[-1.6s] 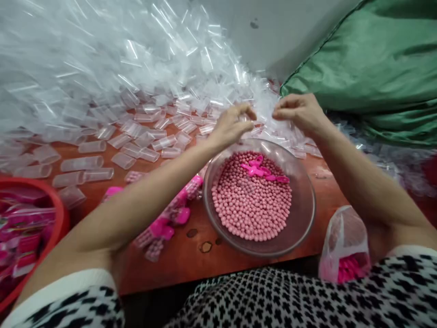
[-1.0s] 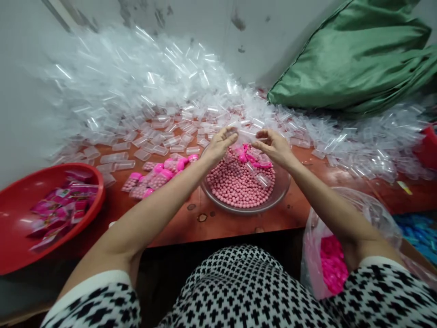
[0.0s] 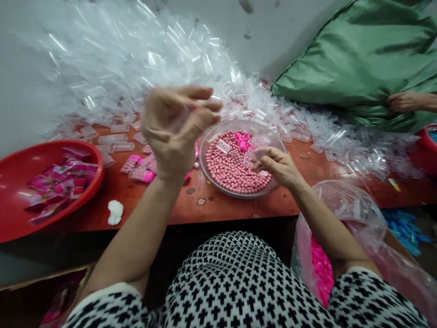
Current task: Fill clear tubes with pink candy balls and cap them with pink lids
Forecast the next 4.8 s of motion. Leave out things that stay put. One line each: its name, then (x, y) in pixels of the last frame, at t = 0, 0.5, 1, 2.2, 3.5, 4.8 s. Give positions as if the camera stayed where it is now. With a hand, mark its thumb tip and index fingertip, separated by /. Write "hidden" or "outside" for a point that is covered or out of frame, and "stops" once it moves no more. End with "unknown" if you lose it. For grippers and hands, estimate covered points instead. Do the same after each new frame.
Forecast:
bunch of clear plastic tubes: (254, 158) (241, 143) (225, 145) (235, 158) (244, 173) (239, 160)
right hand: (261, 159)/(255, 155) (247, 146)/(247, 142) (250, 162)/(253, 163) (263, 148)/(268, 145) (232, 200)/(222, 154) (229, 175)/(231, 156)

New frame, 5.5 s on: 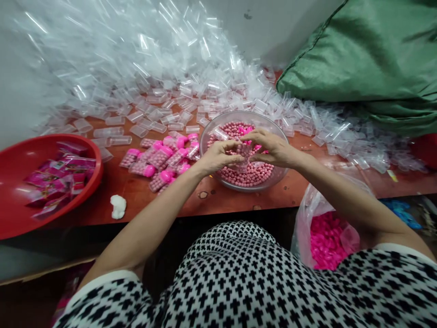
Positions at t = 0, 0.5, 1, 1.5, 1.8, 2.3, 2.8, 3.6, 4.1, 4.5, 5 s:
clear tube of pink candy: (244, 153) (244, 154) (236, 148) (233, 147) (237, 147) (238, 149) (238, 154) (238, 155) (239, 160) (231, 151) (239, 155)
pink plastic lid: hidden hidden (248, 139) (250, 140) (244, 138) (239, 139) (238, 148) (236, 152) (234, 158) (225, 141) (238, 150)
left hand: (245, 161)/(244, 152) (245, 160)/(245, 160) (243, 145)/(238, 142) (240, 141)/(235, 140) (245, 146)/(240, 141) (243, 149)/(245, 144) (242, 154)/(247, 150) (241, 155)/(245, 156) (240, 159)/(247, 156) (234, 144)/(237, 139) (242, 153)/(244, 148)
right hand: (248, 161)/(239, 145) (245, 163)/(244, 158) (259, 143)/(256, 145) (260, 139)/(255, 136) (248, 143)/(247, 135) (247, 140)/(239, 132) (247, 152)/(234, 145) (244, 153)/(235, 148) (247, 160)/(234, 153) (246, 141)/(239, 136) (251, 142)/(243, 149)

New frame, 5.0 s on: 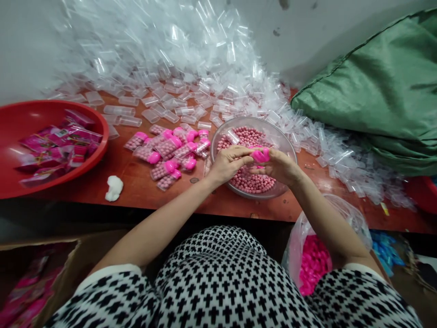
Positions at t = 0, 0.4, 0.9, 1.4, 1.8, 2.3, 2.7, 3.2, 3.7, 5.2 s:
clear tube of pink candy: (251, 160) (246, 160) (169, 130) hidden hidden hidden hidden hidden hidden hidden
pink plastic lid: (260, 156) (251, 154) (177, 128) hidden hidden hidden hidden hidden hidden hidden
clear tube of pink candy: hidden hidden (252, 165) (259, 156) (252, 151) (250, 149) (253, 155) (255, 159) (252, 163) (186, 128)
pink plastic lid: hidden hidden hidden hidden (258, 161) (260, 152) (267, 151) (263, 158) (260, 162) (194, 121)
left hand: (254, 159)/(257, 155) (250, 156)/(255, 153) (180, 120)/(173, 116) (259, 162)/(260, 163) (259, 156)/(254, 150) (256, 152)/(252, 149) (261, 158)/(257, 155) (259, 161)/(263, 156) (258, 165)/(263, 163) (195, 122)/(191, 119)
right hand: (267, 151)/(256, 155) (252, 146)/(247, 153) (255, 172)/(256, 168) (267, 158)/(267, 158) (265, 167)/(261, 165) (263, 160)/(262, 159) (265, 157)/(263, 148) (260, 164)/(257, 156) (255, 169)/(254, 163) (246, 168)/(249, 162)

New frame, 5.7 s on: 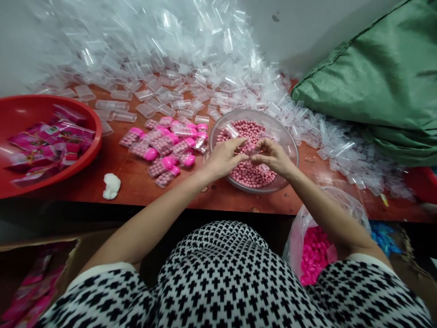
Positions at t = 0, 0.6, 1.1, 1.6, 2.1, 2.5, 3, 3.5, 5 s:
clear tube of pink candy: (249, 149) (258, 150) (254, 146) (255, 150) (253, 150) (258, 149) (254, 157) (255, 161) (253, 158)
pink plastic lid: hidden (283, 154) (270, 149) (285, 137) (271, 145) (279, 144) (269, 152) (265, 158) (264, 152)
left hand: (248, 155)/(252, 143) (266, 154)/(259, 147) (261, 153)/(257, 141) (265, 150)/(260, 147) (262, 148)/(258, 145) (263, 154)/(262, 150) (259, 159)/(264, 156) (258, 164)/(262, 162) (256, 157)/(261, 153)
right hand: (250, 158)/(257, 150) (286, 140)/(281, 142) (269, 149)/(271, 152) (270, 140)/(271, 136) (261, 154)/(264, 154) (271, 145)/(269, 137) (266, 158)/(263, 159) (263, 162)/(259, 163) (263, 148)/(256, 154)

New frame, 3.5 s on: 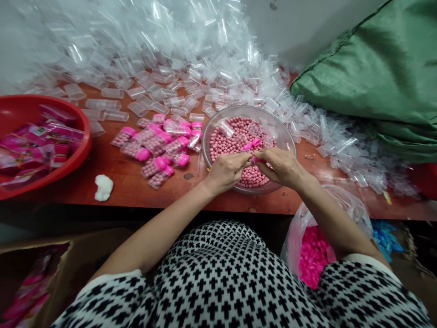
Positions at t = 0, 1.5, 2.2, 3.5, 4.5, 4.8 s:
clear tube of pink candy: (249, 161) (246, 158) (164, 126) hidden hidden hidden
pink plastic lid: (254, 159) (251, 154) (169, 120) hidden hidden hidden
clear tube of pink candy: hidden hidden (249, 142) (243, 139) (243, 150) (246, 151)
pink plastic lid: hidden hidden hidden (251, 145) (251, 135) (253, 140)
left hand: (252, 164)/(257, 161) (249, 157)/(255, 153) (176, 120)/(171, 117) (247, 139)/(242, 134) (250, 154)/(254, 148) (249, 155)/(254, 149)
right hand: (257, 162)/(253, 163) (256, 148)/(249, 153) (244, 143)/(247, 145) (258, 144)/(253, 144) (258, 146)/(257, 133) (255, 154)/(255, 150)

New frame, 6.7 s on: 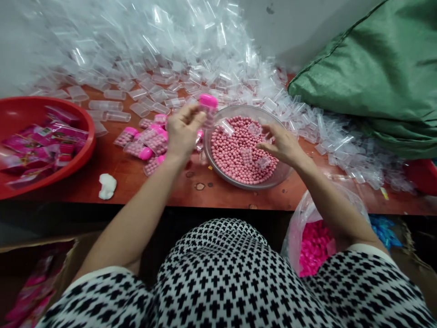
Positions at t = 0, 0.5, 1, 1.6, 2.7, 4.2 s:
clear tube of pink candy: (247, 157) (245, 155) (244, 144) (231, 128) hidden hidden
left hand: (206, 114)/(205, 110) (231, 137)/(234, 125) (250, 137)/(249, 134) (236, 127)/(230, 124) unknown
right hand: (253, 147)/(256, 131) (242, 159)/(248, 150) (274, 136)/(273, 137) (268, 136)/(265, 137) unknown

